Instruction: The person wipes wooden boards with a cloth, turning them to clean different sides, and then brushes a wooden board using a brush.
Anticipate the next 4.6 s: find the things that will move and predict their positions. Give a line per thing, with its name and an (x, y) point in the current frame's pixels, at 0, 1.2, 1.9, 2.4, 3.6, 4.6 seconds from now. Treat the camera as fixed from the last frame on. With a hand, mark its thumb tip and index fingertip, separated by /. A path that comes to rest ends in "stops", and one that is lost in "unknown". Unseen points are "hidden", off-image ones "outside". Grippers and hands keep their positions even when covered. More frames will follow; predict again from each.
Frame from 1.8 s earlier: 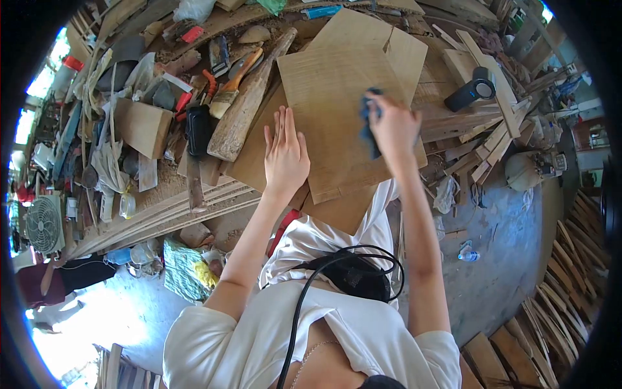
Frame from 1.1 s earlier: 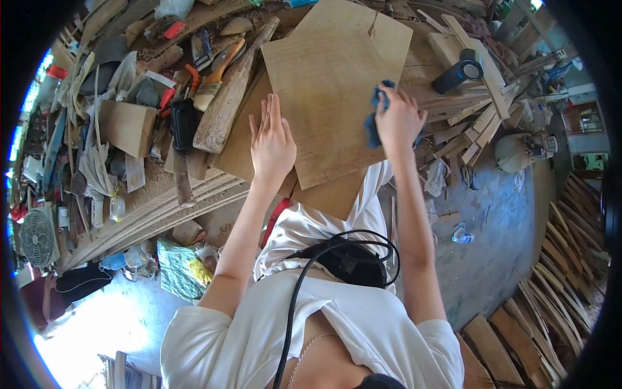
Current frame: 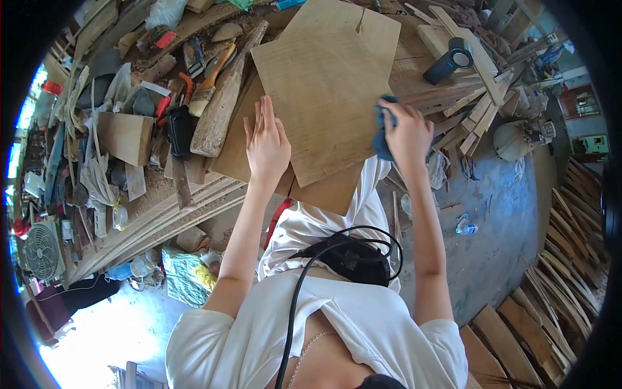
blue cloth: (385, 128) (341, 146) (322, 159) (332, 131) (365, 110) (354, 59)
right hand: (387, 114)/(384, 103) (343, 151)/(342, 136) (312, 145)/(314, 138) (294, 135)/(290, 128) (358, 87)/(364, 84) (331, 37)/(341, 37)

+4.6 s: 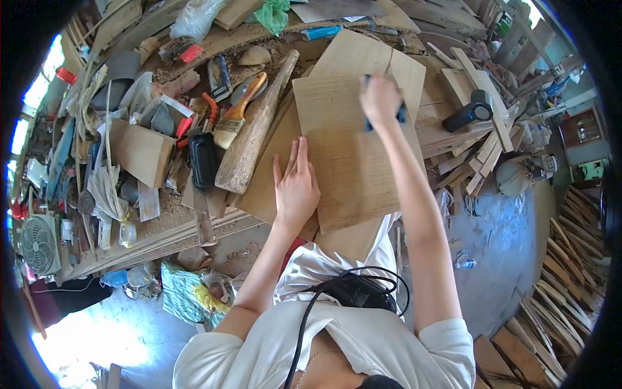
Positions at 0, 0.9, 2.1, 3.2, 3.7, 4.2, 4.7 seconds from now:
blue cloth: (383, 105) (328, 120) (362, 158) (381, 174) (440, 177) (427, 195) (426, 219)
square wooden board: (357, 150) (362, 146) (362, 142) hidden (364, 156) (368, 155) (363, 165)
right hand: (364, 80)/(372, 81) (298, 103)/(304, 98) (356, 157)/(357, 145) (377, 174)/(374, 163) (440, 173)/(447, 171) (417, 189)/(420, 182) (431, 204)/(424, 201)

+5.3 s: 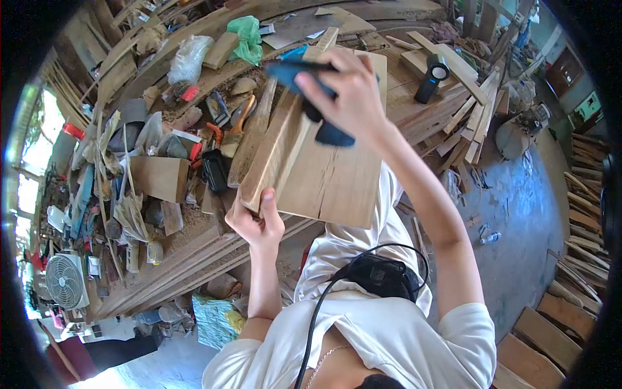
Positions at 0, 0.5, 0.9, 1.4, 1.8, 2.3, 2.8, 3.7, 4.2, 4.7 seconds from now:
blue cloth: (313, 97) (308, 82) (270, 128) (259, 129) (277, 96) (262, 101) (276, 108) (269, 80) (270, 69) (246, 123)
square wooden board: (288, 131) (272, 128) (284, 112) (283, 105) (262, 140) (257, 139) (283, 109) (256, 130) (256, 120) (271, 95)
left hand: (269, 186)/(260, 177) (252, 181)/(249, 178) (250, 182)/(248, 180) (239, 187)/(238, 186) (239, 190)/(226, 187) (233, 176)/(234, 177) (233, 190)/(229, 188) (211, 175)/(221, 176) (209, 167)/(226, 171) (222, 177)/(231, 180)
right hand: (297, 85)/(314, 82) (301, 59)/(317, 66) (269, 109)/(293, 108) (234, 146)/(248, 127) (244, 93)/(263, 90) (246, 78)/(255, 77) (221, 177)/(238, 162) (250, 60)/(254, 56) (252, 45)/(254, 46) (227, 113)/(228, 106)

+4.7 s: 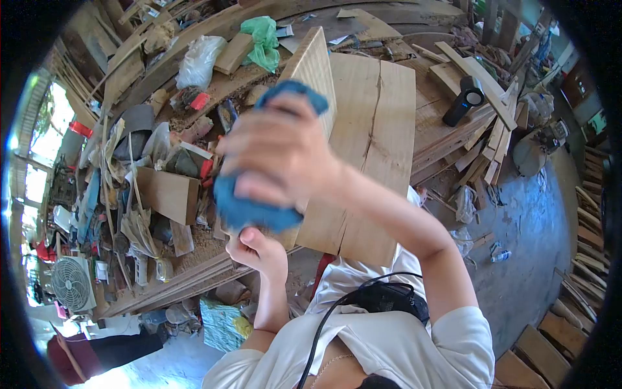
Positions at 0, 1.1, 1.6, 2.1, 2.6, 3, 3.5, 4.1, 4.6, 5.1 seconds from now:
blue cloth: (264, 175) (268, 182) (323, 103) (357, 107) (436, 60) (461, 82) (400, 124) (412, 79) (273, 137) (288, 121)
square wooden board: (292, 126) (291, 150) (290, 169) (284, 154) (322, 121) (350, 114) (342, 128) (334, 116) (336, 122) (345, 139)
left hand: (236, 228)/(247, 222) (264, 217)/(260, 203) (278, 210)/(270, 206) (263, 224)/(234, 213) (272, 151)/(195, 103) (318, 117)/(296, 99) (322, 129)/(289, 105) (309, 111)/(277, 97) (290, 111)/(271, 97) (275, 112)/(261, 93)
right hand: (240, 164)/(241, 150) (241, 171)/(255, 154) (310, 60)/(309, 56) (371, 42)/(355, 50) outside/(459, 21) (491, 31)/(480, 40) (363, 58)/(383, 75) (397, 24)/(412, 34) (231, 87)/(278, 71) (255, 69)/(272, 61)

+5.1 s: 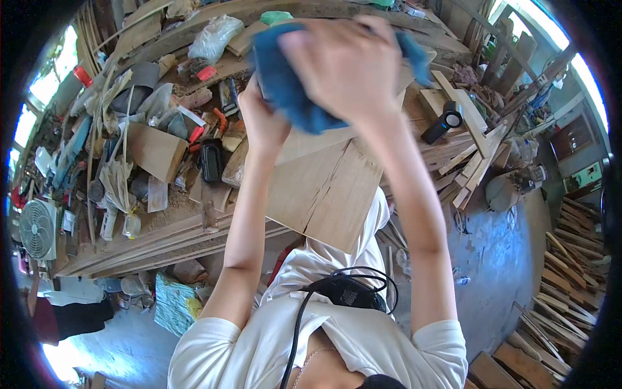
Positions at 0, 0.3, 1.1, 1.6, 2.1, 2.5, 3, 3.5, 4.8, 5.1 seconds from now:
blue cloth: (301, 83) (340, 81) (409, 76) (369, 78) (351, 86) (403, 82) (419, 88) (388, 81) (406, 170) (391, 184)
square wooden board: (335, 117) (312, 110) (337, 92) (321, 94) (311, 101) (326, 96) (347, 91) (333, 91) (353, 130) (355, 129)
left hand: (287, 81)/(278, 67) (303, 80)/(284, 69) (329, 83)/(303, 65) (333, 90)/(296, 62) (334, 96)/(297, 66) (337, 94)/(299, 69) (336, 94)/(299, 65) (336, 97)/(302, 73) (292, 126)/(277, 115) (287, 122)/(276, 115)
right hand: (293, 39)/(303, 39) (332, 45)/(346, 38) (419, 41)/(418, 44) (380, 37)/(393, 35) (358, 41)/(368, 29) (416, 42)/(419, 37) (436, 50)/(437, 43) (393, 48)/(400, 39) (441, 151)/(426, 141) (416, 164)/(405, 162)

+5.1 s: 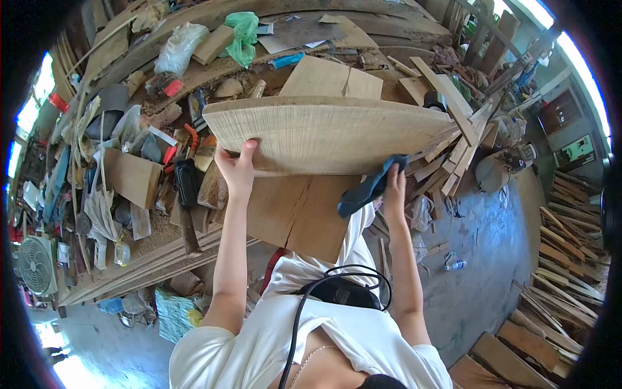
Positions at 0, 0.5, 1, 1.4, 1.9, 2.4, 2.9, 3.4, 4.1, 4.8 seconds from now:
blue cloth: (371, 187) (413, 146) (286, 116) (371, 139) (268, 135) (313, 129) (394, 135) (321, 116) (308, 135) (353, 140)
square wooden board: (326, 136) (319, 144) (335, 135) (321, 133) (347, 128) (318, 125) (318, 131) (344, 134) (326, 132) (364, 143)
left hand: (251, 139)/(240, 132) (252, 144)/(243, 138) (243, 129)/(232, 118) (265, 131)/(254, 123) (260, 131)/(245, 116) (261, 125)/(252, 114) (267, 135)/(254, 126) (258, 141)/(245, 131) (251, 135)/(240, 127) (320, 126)/(296, 95)
right hand: (396, 163)/(385, 162) (445, 119)/(439, 119) (208, 116)/(229, 87) (346, 112)/(364, 89) (231, 105)/(260, 95) (293, 80)/(310, 89) (401, 93)/(404, 100) (229, 107)/(250, 105) (278, 87)/(288, 85) (451, 94)/(430, 91)

